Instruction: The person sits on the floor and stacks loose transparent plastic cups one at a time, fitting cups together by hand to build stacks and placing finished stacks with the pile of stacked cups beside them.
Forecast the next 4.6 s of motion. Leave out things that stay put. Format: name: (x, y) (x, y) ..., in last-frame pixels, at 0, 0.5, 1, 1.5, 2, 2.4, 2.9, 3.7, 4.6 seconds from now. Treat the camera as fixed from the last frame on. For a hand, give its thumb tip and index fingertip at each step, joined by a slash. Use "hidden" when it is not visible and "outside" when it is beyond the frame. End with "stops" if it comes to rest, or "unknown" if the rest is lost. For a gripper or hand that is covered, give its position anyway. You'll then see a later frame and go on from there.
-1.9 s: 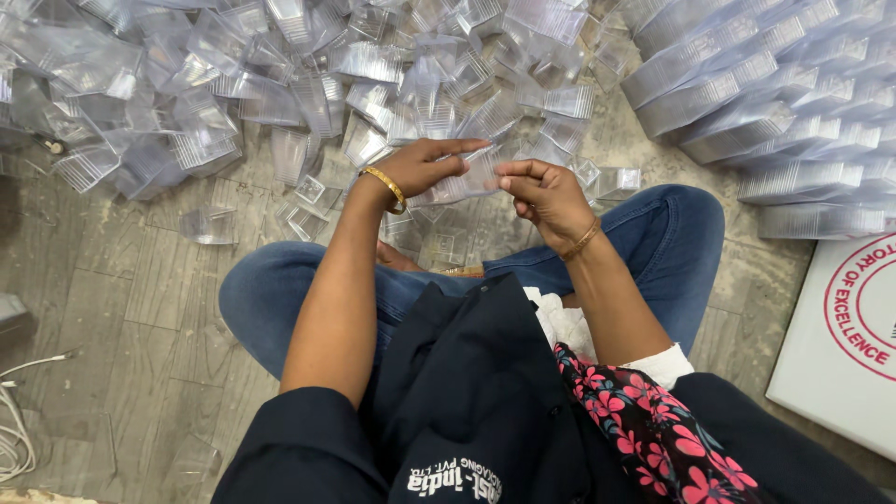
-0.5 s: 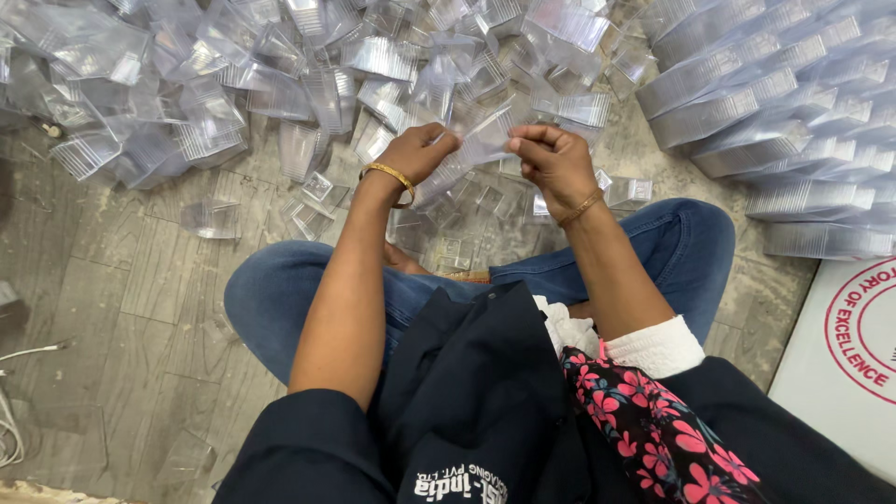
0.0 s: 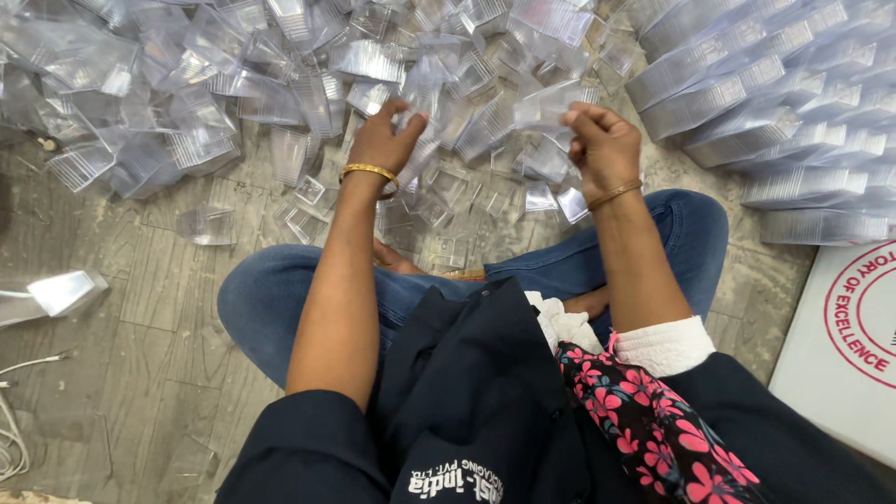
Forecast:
tall stack of clear plastic cups: (419, 143) (446, 147) (416, 122) (422, 123) (432, 132) (450, 159) (421, 154) (415, 126) (422, 130)
clear plastic cup: (540, 197) (540, 197) (526, 167) hidden hidden hidden hidden hidden hidden
clear plastic cup: hidden hidden hidden (546, 212) (496, 193) (484, 125) hidden hidden hidden
left hand: (430, 121)/(413, 112) (446, 103)/(454, 109) (389, 62)/(406, 67) (394, 63)/(408, 66) (425, 82)/(427, 90) (454, 111)/(463, 103) (425, 114)/(416, 103) (400, 88)/(403, 90) (385, 66)/(413, 56)
right hand: (566, 116)/(570, 108) (522, 165)/(520, 132) (520, 190)/(522, 149) (552, 212)/(550, 198) (511, 172)/(511, 170) (484, 134)/(481, 136) (453, 158)/(466, 111) (458, 115)/(454, 115) (501, 69)/(496, 66)

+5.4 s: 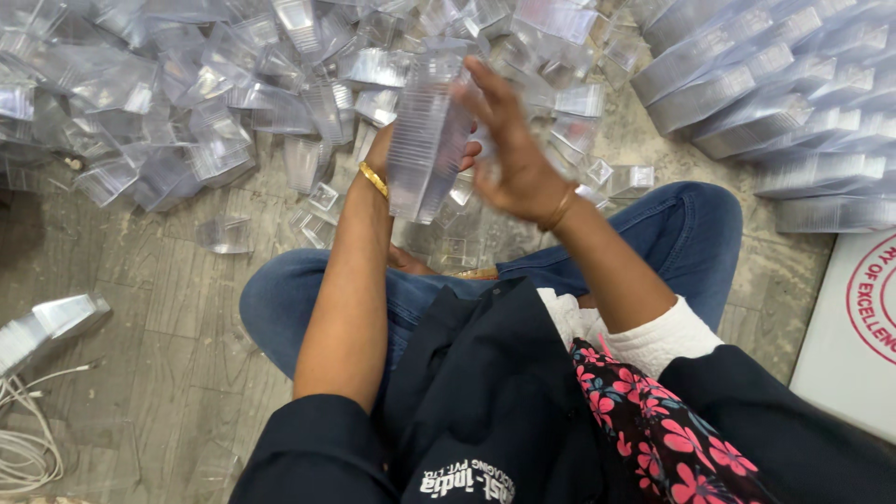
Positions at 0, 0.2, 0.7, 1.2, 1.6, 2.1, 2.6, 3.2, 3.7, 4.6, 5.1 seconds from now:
tall stack of clear plastic cups: (427, 137) (450, 161) (712, 146) hidden hidden hidden hidden hidden hidden hidden hidden
left hand: (427, 104)/(461, 111) (434, 124)/(458, 134) (423, 138)/(422, 118) (366, 127)/(358, 108) (192, 155)/(188, 133) (341, 138)/(343, 121) (336, 143)/(336, 125) (350, 145)/(349, 125) (409, 165)/(406, 144) (448, 174)/(438, 158) (450, 162)/(433, 156)
right hand: (472, 161)/(461, 91) (451, 216)/(459, 148) (686, 127)/(707, 134) (766, 150)/(785, 147) (752, 155)/(792, 135) (671, 181)/(706, 153) (670, 169)/(709, 137) (661, 174)/(704, 143) (712, 147)/(788, 70) (482, 198)/(472, 151) (498, 175)/(497, 169)

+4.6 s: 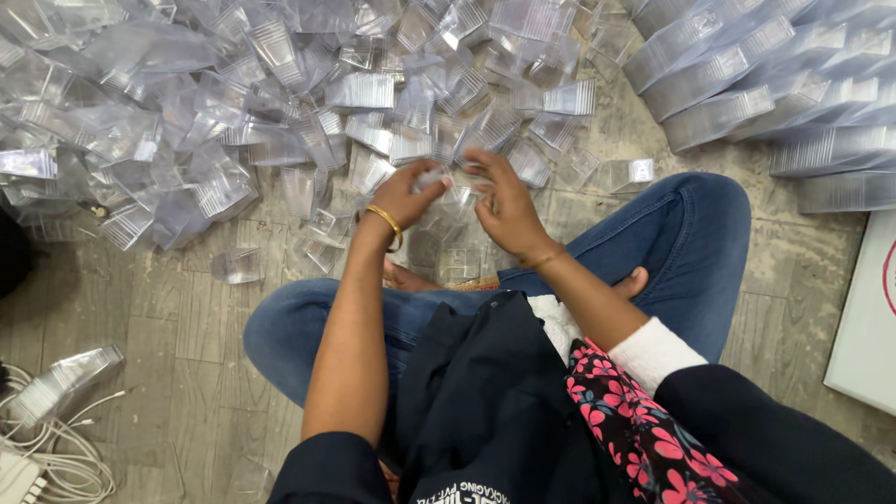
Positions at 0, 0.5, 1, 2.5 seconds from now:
short stack of clear plastic cups: (437, 186) (422, 184) (415, 176) (418, 177)
left hand: (447, 183)/(437, 167) (447, 172)/(432, 166) (416, 148)/(416, 135) (429, 150)/(413, 163)
right hand: (482, 205)/(466, 159) (498, 178)/(496, 173) (522, 166)/(513, 156) (530, 166)/(524, 157)

